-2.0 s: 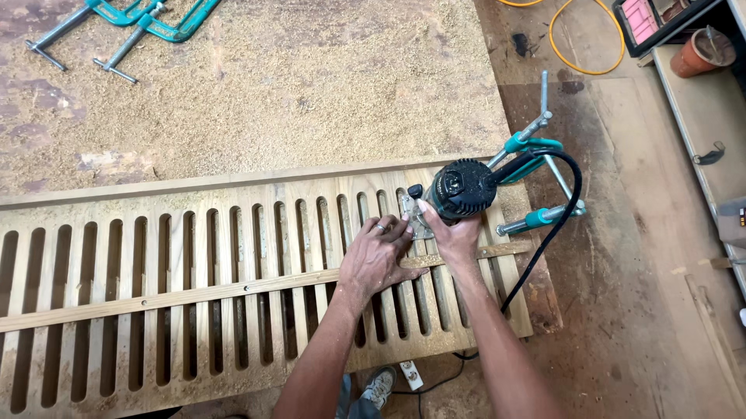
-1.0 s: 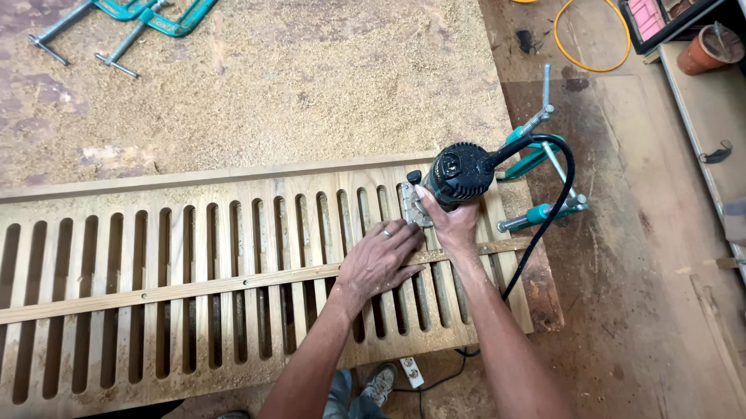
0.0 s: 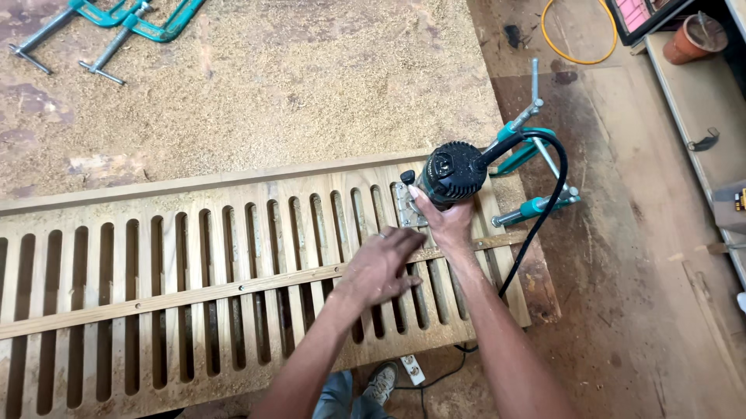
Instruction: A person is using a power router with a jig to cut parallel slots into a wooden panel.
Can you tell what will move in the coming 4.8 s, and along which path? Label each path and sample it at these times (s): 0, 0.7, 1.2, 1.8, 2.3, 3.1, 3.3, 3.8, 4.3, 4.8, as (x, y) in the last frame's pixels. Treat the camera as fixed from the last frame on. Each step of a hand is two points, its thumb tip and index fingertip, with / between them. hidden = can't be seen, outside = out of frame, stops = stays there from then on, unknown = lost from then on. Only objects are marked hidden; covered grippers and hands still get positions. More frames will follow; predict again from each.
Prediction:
black and teal trim router: (444, 178) (445, 184) (445, 191) (450, 200) (449, 203) (445, 205) (445, 205) (443, 197) (440, 184) (438, 170)
left hand: (422, 281)/(425, 243) (429, 268)/(398, 196) (427, 264)/(397, 192) (424, 266)/(399, 197) (423, 267)/(402, 200) (421, 265)/(399, 200) (422, 266)/(400, 201) (424, 262)/(395, 199) stops
right hand: (414, 195)/(441, 169) (415, 201)/(441, 175) (414, 207)/(446, 178) (419, 215)/(451, 186) (419, 217)/(453, 188) (415, 216)/(452, 187) (415, 215)/(452, 187) (414, 212)/(450, 190) (409, 195)/(440, 171) (408, 181)/(439, 159)

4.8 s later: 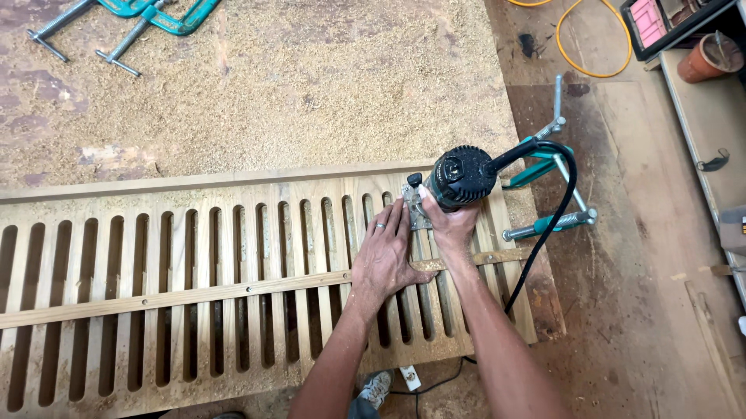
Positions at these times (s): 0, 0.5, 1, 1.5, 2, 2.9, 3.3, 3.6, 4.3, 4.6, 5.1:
black and teal trim router: (452, 183) (451, 172) (456, 181) (452, 170) (454, 167) (460, 192) (463, 200) (463, 206) (466, 212) (461, 202) (459, 198)
left hand: (439, 277)/(407, 208) (438, 279)/(407, 208) (438, 281)/(410, 221) (439, 277)/(411, 214) (442, 277)/(413, 217) (433, 273)/(416, 231) (433, 274)/(417, 239) (435, 276)/(415, 247) (438, 277)/(416, 206) (430, 281)/(415, 241) (428, 282)/(417, 260)
right hand: (420, 191)/(453, 171) (422, 185)/(455, 164) (422, 189)/(456, 168) (421, 180)/(462, 165) (417, 176)/(445, 158) (425, 202)/(453, 178) (427, 212)/(456, 189) (428, 217)/(463, 192) (427, 219)/(466, 193) (426, 215)/(468, 189) (426, 211)/(460, 185)

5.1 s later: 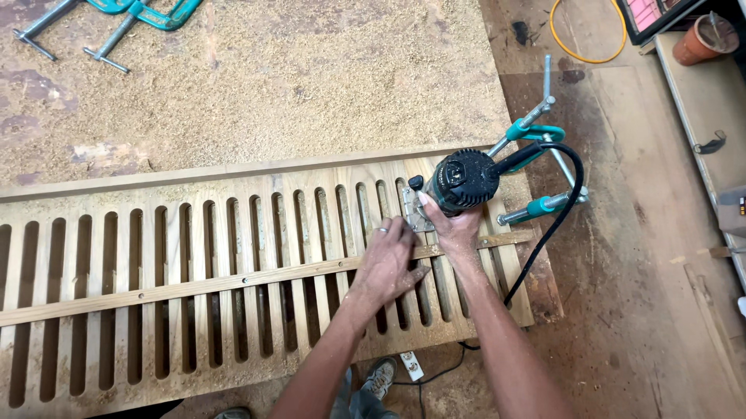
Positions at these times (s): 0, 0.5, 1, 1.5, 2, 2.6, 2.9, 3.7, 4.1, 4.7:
black and teal trim router: (455, 186) (458, 198) (458, 204) (453, 202) (447, 187) (442, 169) (443, 162) (449, 187) (453, 202) (447, 173)
left hand: (426, 270)/(414, 250) (427, 267)/(403, 198) (427, 269)/(407, 201) (427, 264)/(405, 202) (430, 269)/(404, 198) (440, 265)/(407, 190) (442, 272)/(407, 185) (423, 236)/(411, 204) (425, 245)/(413, 200) (426, 240)/(412, 194)
right hand: (421, 201)/(455, 174) (421, 210)/(458, 183) (420, 215)/(456, 184) (418, 216)/(450, 189) (413, 203)/(445, 175) (409, 184)/(436, 159) (413, 183)/(436, 158) (408, 193)/(430, 178) (415, 195)/(432, 206) (411, 185)/(441, 175)

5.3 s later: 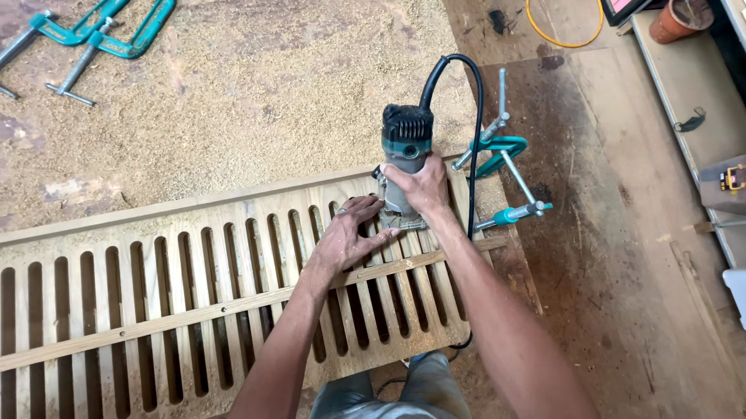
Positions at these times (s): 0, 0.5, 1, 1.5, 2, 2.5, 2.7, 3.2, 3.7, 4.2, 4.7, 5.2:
black and teal trim router: (406, 159) (404, 153) (426, 154) (434, 173) (442, 198) (443, 205) (444, 205) (443, 205) (442, 205) (438, 203) (437, 196) (434, 192)
left hand: (396, 233)/(382, 203) (396, 233)/(384, 207) (419, 224)/(405, 202) (418, 241)/(402, 206) (416, 249)/(404, 209) (414, 249)/(404, 208) (416, 248)/(404, 208) (417, 245)/(403, 205) (417, 241)/(401, 203) (416, 238)/(397, 202) (412, 232)/(397, 200) (412, 228)/(394, 198)
right hand: (378, 166)/(404, 162) (377, 161)/(401, 152) (401, 159)/(427, 153) (411, 188)/(443, 177) (417, 198)/(419, 204) (415, 206)/(416, 204) (414, 207)/(412, 206) (410, 210)/(417, 207) (400, 207)/(415, 195) (399, 203)/(417, 191) (394, 199)/(410, 189) (403, 206)/(431, 179)

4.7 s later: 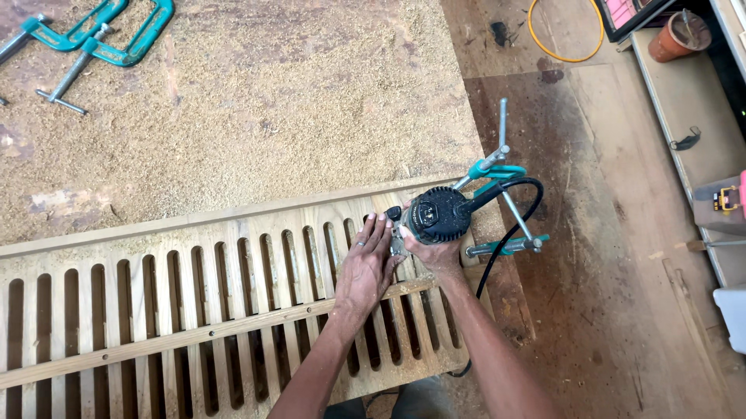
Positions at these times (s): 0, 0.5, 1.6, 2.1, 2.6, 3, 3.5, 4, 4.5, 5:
black and teal trim router: (432, 220) (430, 215) (426, 198) (425, 200) (424, 198) (424, 198) (426, 211) (428, 214) (429, 215) (427, 204)
left hand: (406, 256)/(392, 223) (406, 252)/(389, 220) (405, 236)/(387, 206) (404, 240)/(387, 212) (403, 238)/(387, 210) (401, 237)/(386, 209) (382, 234)/(382, 217) (377, 214)/(405, 195) (375, 202)/(403, 180) (398, 245)/(391, 222)
right hand: (389, 221)/(406, 212) (398, 228)/(427, 201) (397, 211)/(420, 185) (394, 213)/(420, 187) (393, 210)/(417, 188) (392, 211)/(419, 189) (397, 223)/(423, 196) (396, 228)/(424, 199) (397, 229)/(425, 201) (399, 216)/(427, 190)

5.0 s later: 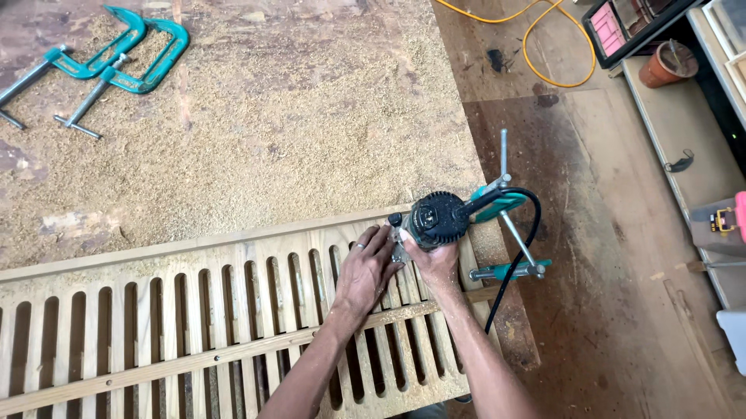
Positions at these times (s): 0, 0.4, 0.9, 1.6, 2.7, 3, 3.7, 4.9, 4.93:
black and teal trim router: (431, 225) (431, 219) (435, 214) (433, 226) (433, 248) (433, 243) (442, 245) (448, 260) (449, 262)
left hand: (403, 265)/(396, 242) (404, 260)/(393, 237) (423, 268)/(402, 234) (425, 319)/(400, 242) (427, 315)/(413, 291) (430, 318)/(437, 291) (421, 332)/(397, 253) (419, 322)/(398, 254) (418, 322)/(398, 254)
right hand: (403, 236)/(430, 211) (402, 231)/(424, 206) (408, 230)/(422, 209) (408, 244)/(424, 222) (407, 264)/(427, 252) (410, 258)/(422, 241) (413, 254)/(427, 247) (415, 268)/(418, 266) (414, 268)/(421, 264)

